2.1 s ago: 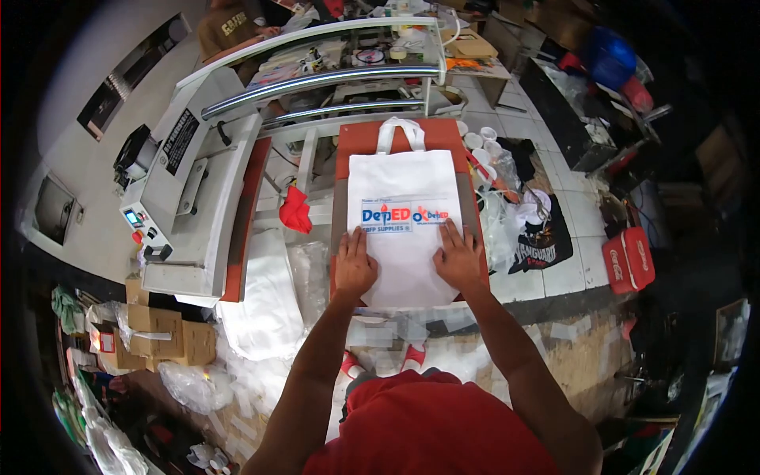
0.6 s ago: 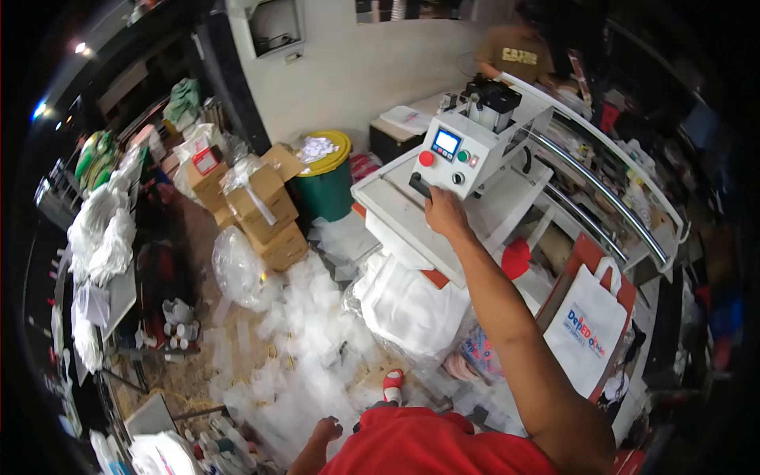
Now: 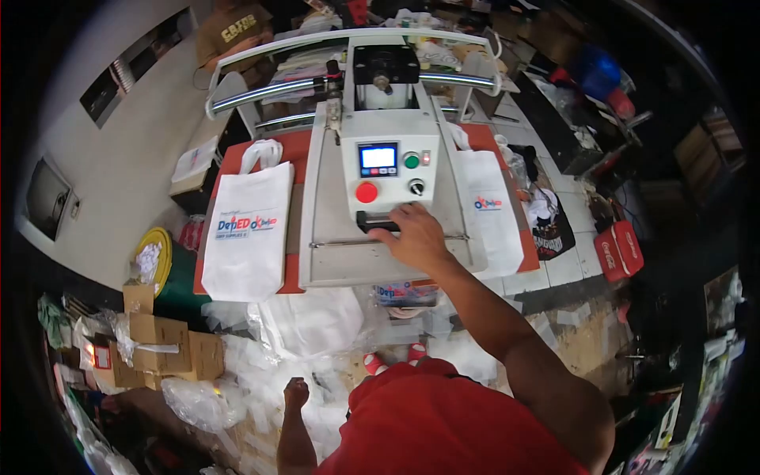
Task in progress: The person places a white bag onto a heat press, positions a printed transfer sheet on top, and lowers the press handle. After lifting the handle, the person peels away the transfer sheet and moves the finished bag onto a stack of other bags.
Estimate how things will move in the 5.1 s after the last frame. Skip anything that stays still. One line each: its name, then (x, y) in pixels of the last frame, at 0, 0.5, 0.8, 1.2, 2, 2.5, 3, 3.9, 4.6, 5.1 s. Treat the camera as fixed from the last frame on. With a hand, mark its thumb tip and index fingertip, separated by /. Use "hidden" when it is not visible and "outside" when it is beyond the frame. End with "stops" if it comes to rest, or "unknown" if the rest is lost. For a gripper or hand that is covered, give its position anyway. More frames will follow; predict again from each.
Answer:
white sliding heat press head: (386, 172) (466, 172) (449, 168) (376, 164) stops
clear DepED logo transfer sheet: (246, 224) (246, 224) (246, 224) (239, 225) (245, 392) hidden hidden hidden hidden hidden
white tote bag: hidden hidden hidden hidden (323, 330) (323, 310) (263, 182) (251, 232) stops
clear DepED logo transfer sheet: hidden hidden hidden hidden hidden hidden hidden hidden (389, 272) (401, 281)
left hand: (301, 378)/(303, 377) (345, 372)/(343, 366) (289, 307)/(290, 307) (266, 234)/(261, 226) (234, 394)/(231, 401) (280, 343)/(271, 341) (141, 206)/(148, 186) (204, 256)/(202, 240) (188, 318)/(182, 313) (273, 384)/(270, 384)
right hand: (375, 231)/(395, 218) (469, 225)/(484, 214) (480, 214)/(487, 210) (403, 284)/(399, 268) (344, 300)/(363, 290) (354, 308)/(366, 297) (260, 123)/(296, 93) (264, 256)/(264, 243) (383, 289)/(387, 282) (399, 265)/(400, 260)

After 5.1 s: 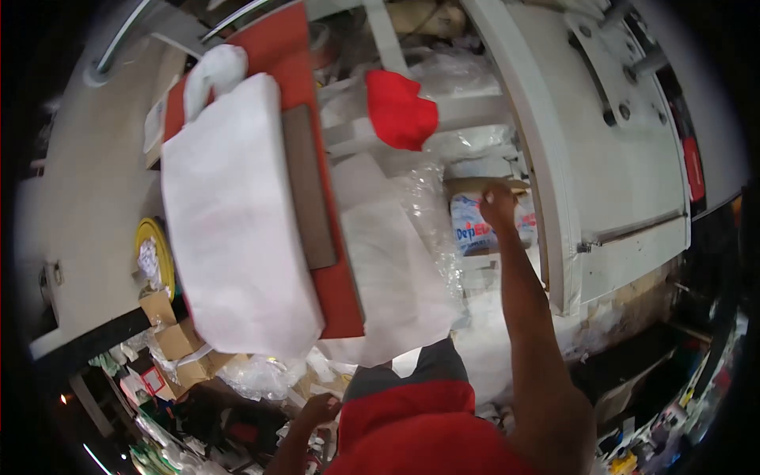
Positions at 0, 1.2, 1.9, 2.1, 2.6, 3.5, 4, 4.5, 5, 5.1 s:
white sliding heat press head: (612, 119) (612, 119) (612, 119) (612, 119) (612, 119) (619, 78) (621, 83) (614, 79) (604, 62) (605, 58)
clear DepED logo transfer sheet: (489, 222) (205, 238) (212, 230) (213, 230) stops
left hand: (342, 402)/(337, 398) (173, 281)/(159, 264) (190, 288)/(174, 265) (191, 287)/(175, 263) (180, 311)/(163, 293) (306, 371)/(307, 371) (313, 364)/(313, 363) (288, 394)/(289, 392) (265, 330)/(233, 300) (265, 330)/(233, 300)
right hand: (485, 198)/(485, 189) (246, 280)/(239, 254) (245, 280)/(240, 249) (246, 282)/(239, 251) (269, 326)/(253, 311) (715, 245)/(726, 242) (720, 253)/(731, 251) (716, 248)/(729, 243) (719, 242)/(731, 241) (712, 240)/(724, 237)

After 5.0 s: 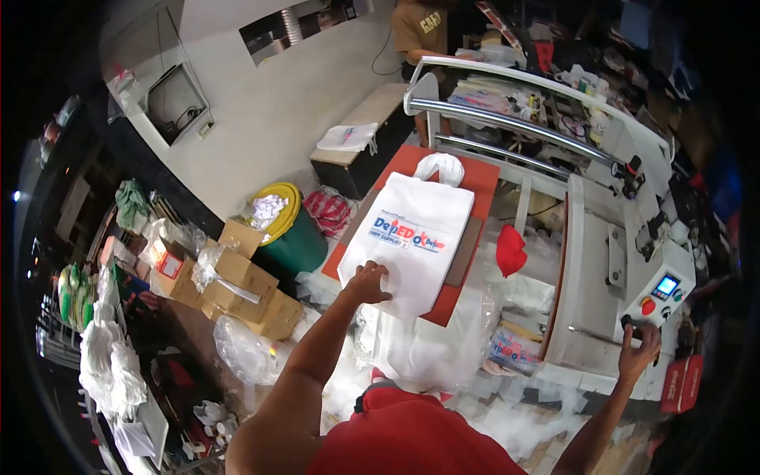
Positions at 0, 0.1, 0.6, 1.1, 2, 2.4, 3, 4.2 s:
white sliding heat press head: (623, 267) (625, 265) (627, 272) (559, 247) (439, 203) (432, 193) (410, 190) (405, 195)
left hand: (389, 296)/(386, 270) (388, 296)/(384, 270) (388, 296)/(385, 269) (385, 292)/(384, 270) (434, 262)/(433, 252) (417, 250)/(421, 239) (391, 242)/(390, 228) (397, 384)/(385, 378)
right hand: (633, 324)/(643, 324) (631, 325)/(640, 325) (622, 320)/(632, 327) (557, 308)/(566, 299) (552, 337)/(559, 325) (642, 311)/(643, 307) (602, 332)/(604, 332) (477, 347)/(489, 341)

